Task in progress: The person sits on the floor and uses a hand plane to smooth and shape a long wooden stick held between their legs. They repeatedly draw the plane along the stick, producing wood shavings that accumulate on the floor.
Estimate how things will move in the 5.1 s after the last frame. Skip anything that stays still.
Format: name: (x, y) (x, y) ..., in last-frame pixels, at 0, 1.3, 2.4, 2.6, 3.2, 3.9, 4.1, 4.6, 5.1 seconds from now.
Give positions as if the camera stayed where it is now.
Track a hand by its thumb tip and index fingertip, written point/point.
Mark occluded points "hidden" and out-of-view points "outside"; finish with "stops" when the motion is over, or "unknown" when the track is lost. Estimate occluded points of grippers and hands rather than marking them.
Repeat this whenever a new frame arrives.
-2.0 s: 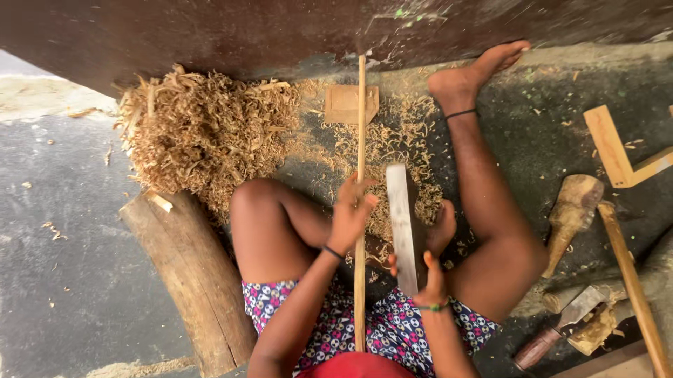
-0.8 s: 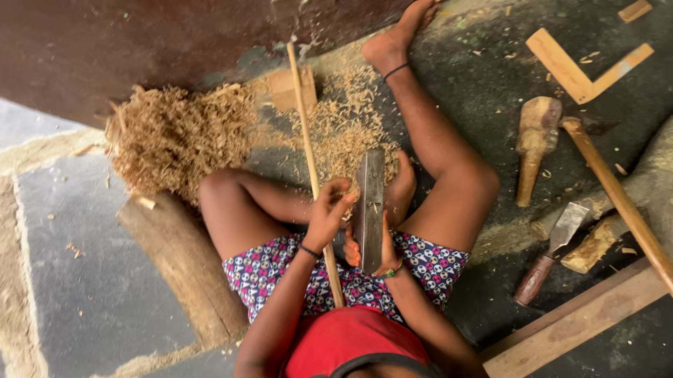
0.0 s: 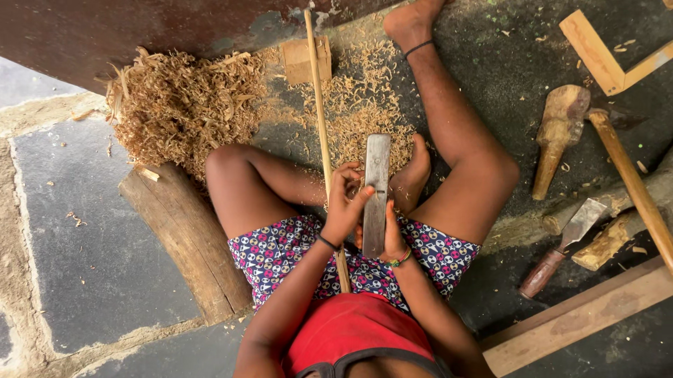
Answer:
hand plane: (375, 195) (377, 193) (374, 207) (370, 208) (377, 202) (379, 196) (380, 195) (383, 195) (391, 190)
left hand: (370, 188)/(358, 175) (348, 176)/(328, 167) (346, 197)/(364, 203) (347, 196)/(370, 199) (364, 189)/(361, 189) (370, 193)/(368, 186) (368, 192)/(367, 186) (328, 175)/(322, 171) (337, 200)/(337, 196)
right hand: (395, 202)/(359, 215) (394, 201)/(364, 213) (395, 213)/(355, 233) (392, 214)/(353, 232) (397, 207)/(357, 225) (396, 205)/(363, 218) (397, 205)/(364, 217) (399, 204)/(365, 217) (406, 201)/(371, 211)

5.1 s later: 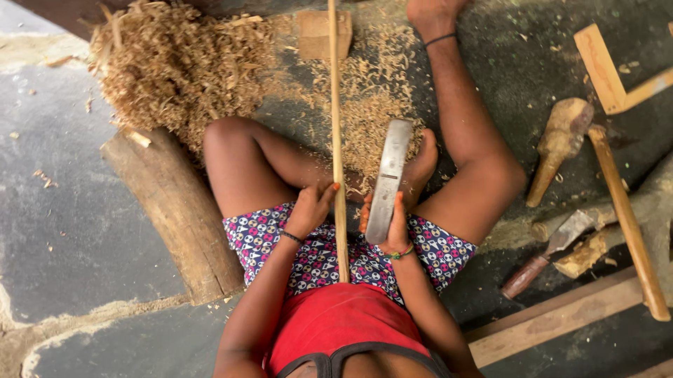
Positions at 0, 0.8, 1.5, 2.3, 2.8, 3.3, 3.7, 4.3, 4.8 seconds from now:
hand plane: (389, 181) (389, 181) (352, 188) (352, 166) (356, 87) (359, 142) (354, 167) (356, 81) (354, 186)
left hand: (334, 187)/(333, 182) (351, 195)/(353, 199) (344, 164)/(328, 145) (348, 138)/(344, 134) (349, 57)/(343, 51) (350, 110)/(348, 102) (346, 138)/(343, 130) (347, 51)/(346, 44) (344, 156)/(339, 146)
right hand: (404, 193)/(367, 201) (402, 195)/(373, 202) (355, 218)/(374, 200) (353, 192)/(368, 158) (359, 113)/(367, 87) (359, 164)/(374, 133) (355, 186)/(365, 159) (357, 102)/(366, 72) (355, 212)/(367, 182)

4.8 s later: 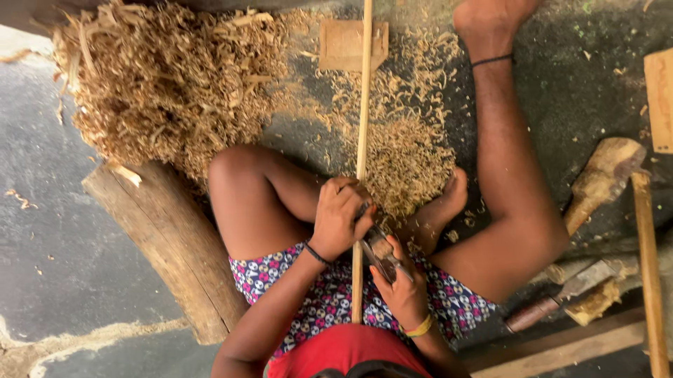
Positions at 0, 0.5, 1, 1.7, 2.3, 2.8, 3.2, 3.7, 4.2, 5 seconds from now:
hand plane: (376, 245) (395, 86) (384, 225) (384, 110) (370, 229) (386, 109) (391, 122) (374, 224) (393, 79) (385, 127)
left hand: (370, 210)/(367, 199) (391, 40)/(390, 27) (380, 187)/(375, 181) (369, 67)/(367, 59) (361, 194)/(360, 178) (383, 70)/(379, 57) (384, 85)/(386, 73) (367, 191)/(367, 181) (392, 33)/(387, 23) (377, 85)/(376, 72)
right hand: (372, 266)/(390, 235) (389, 113)/(415, 71) (379, 249)/(401, 219) (388, 138)/(400, 92) (369, 250)/(383, 218) (384, 137)/(401, 118) (388, 151)/(410, 114) (371, 245)/(391, 212) (387, 106)/(408, 63) (382, 151)/(405, 110)

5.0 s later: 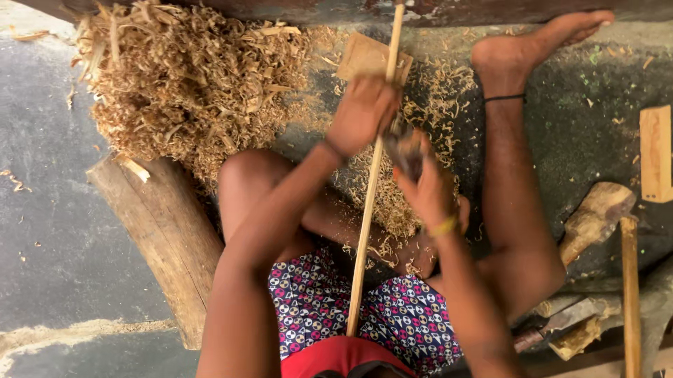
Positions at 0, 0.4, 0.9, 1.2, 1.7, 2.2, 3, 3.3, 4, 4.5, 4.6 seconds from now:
hand plane: (401, 146) (395, 126) (389, 217) (402, 107) (415, 162) (407, 212) (406, 234) (387, 282) (395, 202) (382, 277) (384, 274)
left hand: (395, 105)/(395, 92) (390, 82)/(395, 67) (385, 179)/(386, 168) (400, 64)/(401, 53) (350, 194)/(340, 171) (374, 224)/(373, 210) (375, 233)/(358, 214) (401, 261)/(385, 238) (414, 161)/(402, 162) (389, 229)/(376, 229) (387, 234)/(376, 233)
right hand: (396, 170)/(421, 131) (389, 152)/(413, 119) (384, 234)/(405, 201) (394, 134)/(422, 91) (415, 184)/(434, 161) (408, 231)/(418, 212) (402, 254)/(415, 234) (375, 291)/(389, 278) (386, 219)/(415, 188) (374, 287)/(399, 258) (376, 289)/(397, 260)

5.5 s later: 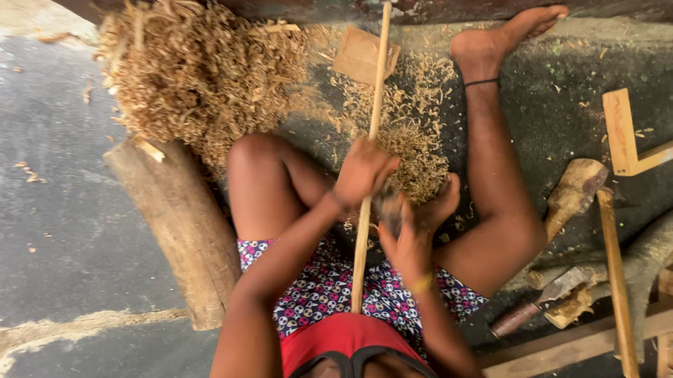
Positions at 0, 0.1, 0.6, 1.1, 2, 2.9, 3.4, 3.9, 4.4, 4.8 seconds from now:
hand plane: (388, 203) (380, 237) (396, 142) (383, 200) (391, 156) (392, 125) (374, 217) (383, 170) (390, 132) (381, 177)
left hand: (395, 165)/(388, 161) (386, 199)/(375, 198) (407, 90)/(397, 97) (393, 163)/(381, 164) (400, 107)/(394, 114) (398, 72)/(389, 83) (381, 171)/(373, 175) (388, 116)/(386, 128) (400, 76)/(395, 86) (387, 131)/(383, 138)
right hand: (381, 223)/(405, 191) (373, 259)/(393, 227) (391, 164)/(416, 129) (378, 223)/(399, 192) (384, 178)/(406, 152) (385, 145)/(408, 116) (365, 240)/(390, 208) (374, 191)/(398, 160) (385, 154)/(405, 131) (372, 201)/(396, 176)

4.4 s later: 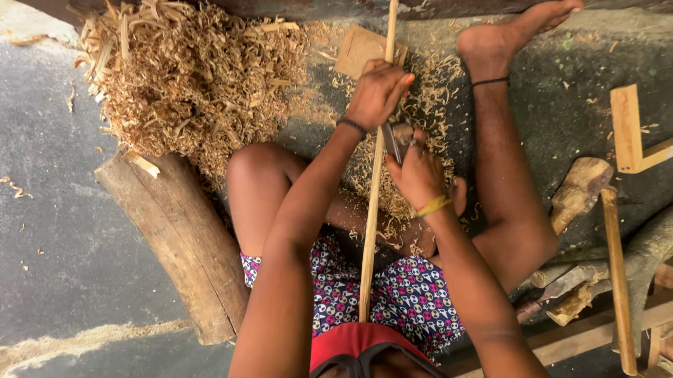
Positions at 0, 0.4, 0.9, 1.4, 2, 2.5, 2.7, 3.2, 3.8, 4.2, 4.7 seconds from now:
hand plane: (397, 134) (389, 182) (391, 173) (386, 198) (393, 128) (386, 199) (382, 207) (387, 106) (412, 212) (408, 211) (403, 211)
long thin wooden stick: (379, 159) (379, 159) (379, 159) (379, 159) (379, 159) (379, 159) (379, 159) (379, 159) (360, 163) (365, 165) (369, 168)
left hand: (411, 76)/(403, 85) (396, 135)/(391, 141) (394, 120)/(392, 129) (391, 153)/(389, 154) (403, 75)/(394, 87) (403, 153)/(396, 156) (398, 166)/(387, 166) (409, 43)/(405, 40) (356, 199)/(361, 196) (358, 218)/(361, 215) (371, 223)/(355, 215)
right hand: (392, 156)/(413, 132) (379, 206)/(404, 180) (382, 194)/(407, 161) (378, 219)/(404, 191) (384, 153)/(406, 134) (374, 214)/(395, 194) (369, 229)/(393, 203) (382, 122)/(393, 105) (409, 233)/(399, 216) (409, 231)/(398, 215) (403, 233)/(395, 213)

